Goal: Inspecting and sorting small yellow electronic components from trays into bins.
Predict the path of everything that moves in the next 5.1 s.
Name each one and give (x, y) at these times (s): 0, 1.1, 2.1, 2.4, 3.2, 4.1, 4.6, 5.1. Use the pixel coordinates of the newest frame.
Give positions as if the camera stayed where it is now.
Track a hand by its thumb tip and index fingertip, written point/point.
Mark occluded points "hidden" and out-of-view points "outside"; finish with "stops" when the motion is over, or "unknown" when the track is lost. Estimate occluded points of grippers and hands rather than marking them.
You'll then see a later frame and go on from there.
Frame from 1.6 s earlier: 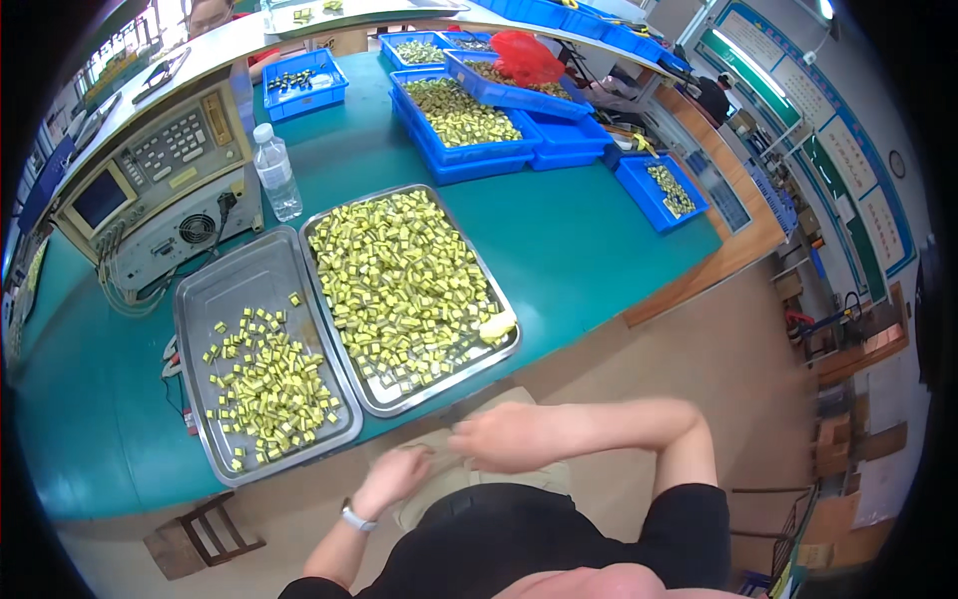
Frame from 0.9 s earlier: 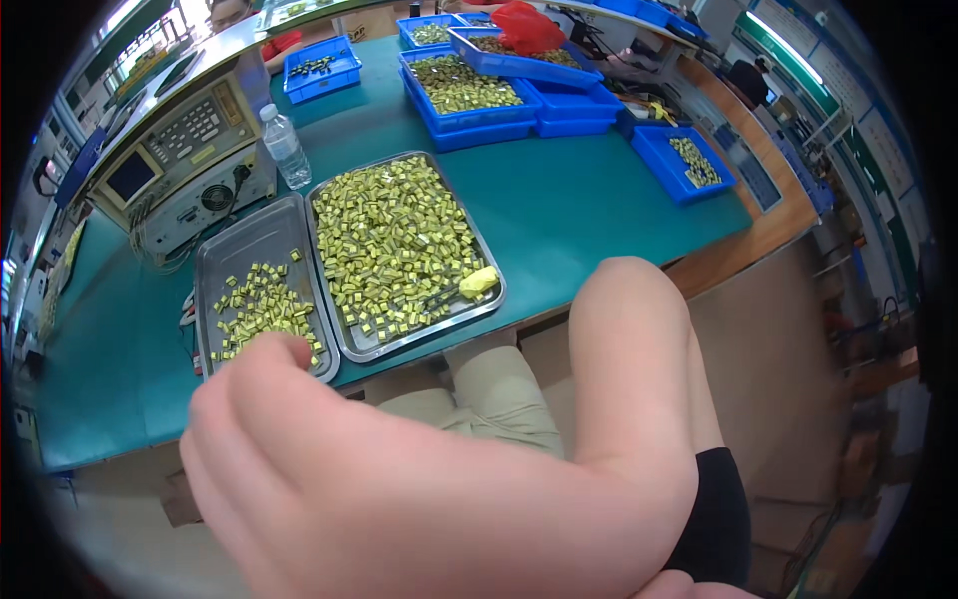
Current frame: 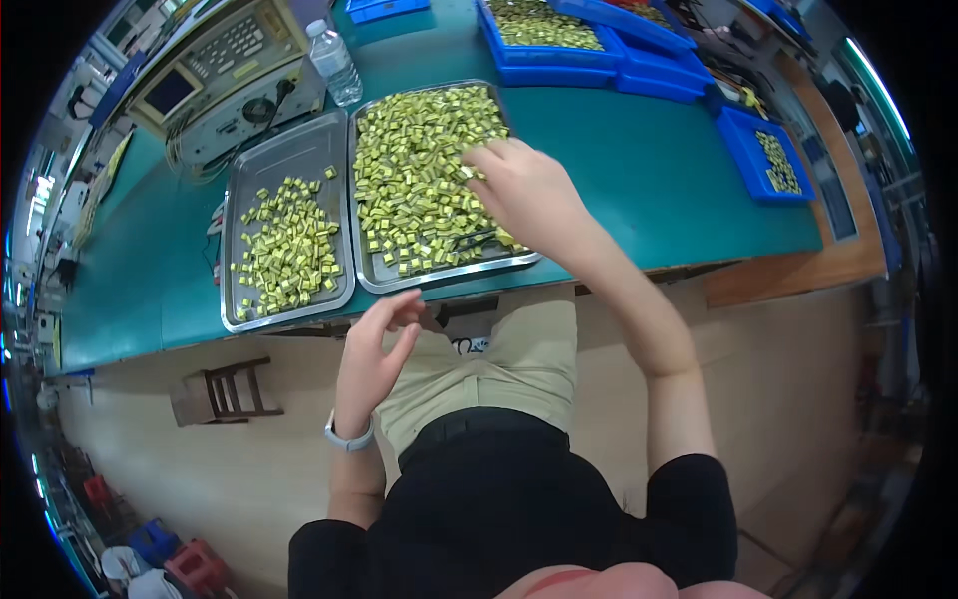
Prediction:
black snips with yellow-taped handle: (491, 237) (482, 232) (471, 231) (467, 234) (458, 229) (458, 235) (460, 227) (464, 229)
small yellow electronic component: hidden hidden (429, 225) (428, 227) (430, 225) (427, 233) (407, 211) (368, 96)
left hand: (414, 328)/(417, 295) (414, 281)/(438, 258) (430, 235)/(428, 213) (432, 239)/(428, 217) (423, 229)/(432, 218) (407, 217)/(436, 228) (392, 195)/(409, 207) (356, 79)/(366, 95)
right hand: (477, 198)/(472, 179) (496, 244)/(483, 222) (483, 244)/(471, 220) (473, 247)/(462, 218) (470, 241)/(460, 216) (470, 245)/(458, 223) (474, 241)/(464, 217) (465, 242)/(462, 218)

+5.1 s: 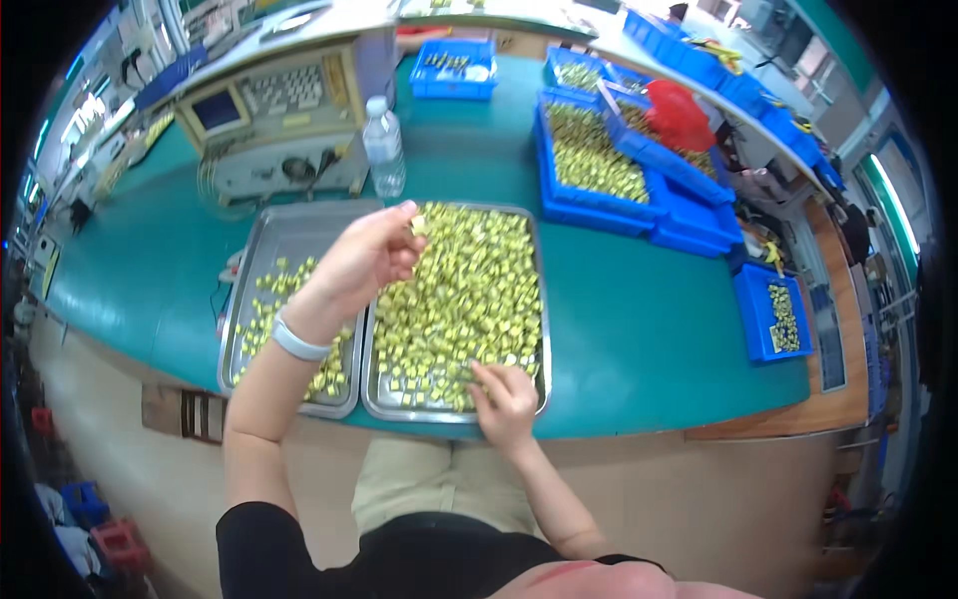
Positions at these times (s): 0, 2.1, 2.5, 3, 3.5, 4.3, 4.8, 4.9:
black snips with yellow-taped handle: (479, 383) (511, 386) stops

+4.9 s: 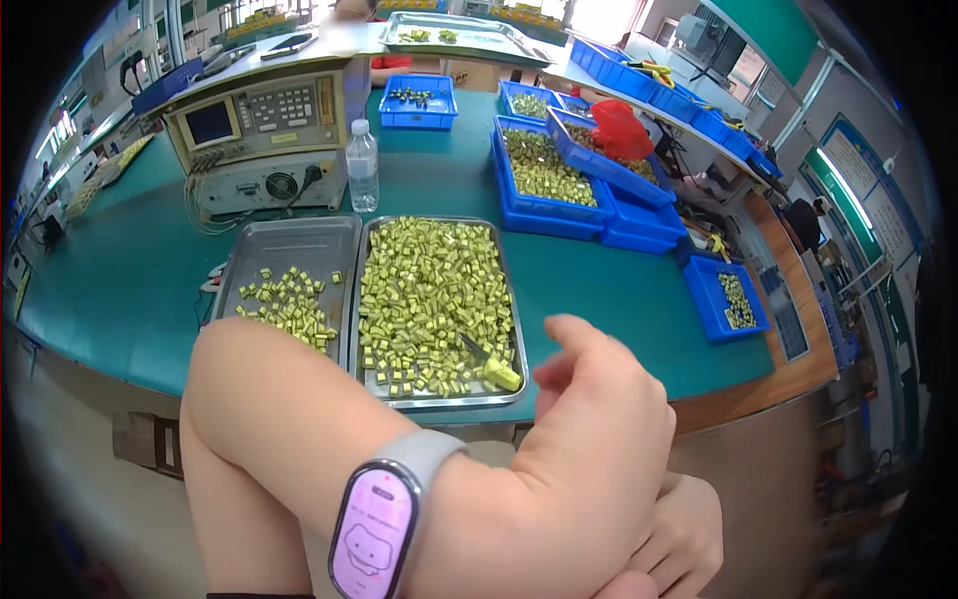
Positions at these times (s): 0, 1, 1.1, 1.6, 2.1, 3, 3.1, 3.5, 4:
black snips with yellow-taped handle: (491, 367) (478, 361) (479, 366) (473, 373) (458, 375) stops
small yellow electronic component: hidden (426, 347) (426, 347) (431, 363) (433, 367) (428, 364) (429, 365) (432, 369) (435, 371)
left hand: (571, 461)/(575, 443) (424, 356)/(421, 338) (423, 356)/(421, 339) (436, 379)/(431, 350) (436, 380)/(431, 357) (416, 359)/(429, 359) (417, 360)/(430, 359) (421, 363)/(433, 363) (424, 365)/(438, 366)
right hand: outside (479, 370)/(478, 355) (480, 372)/(479, 360) (478, 381)/(473, 359) (463, 384)/(457, 360) (457, 378)/(451, 358) (459, 379)/(453, 360) stops

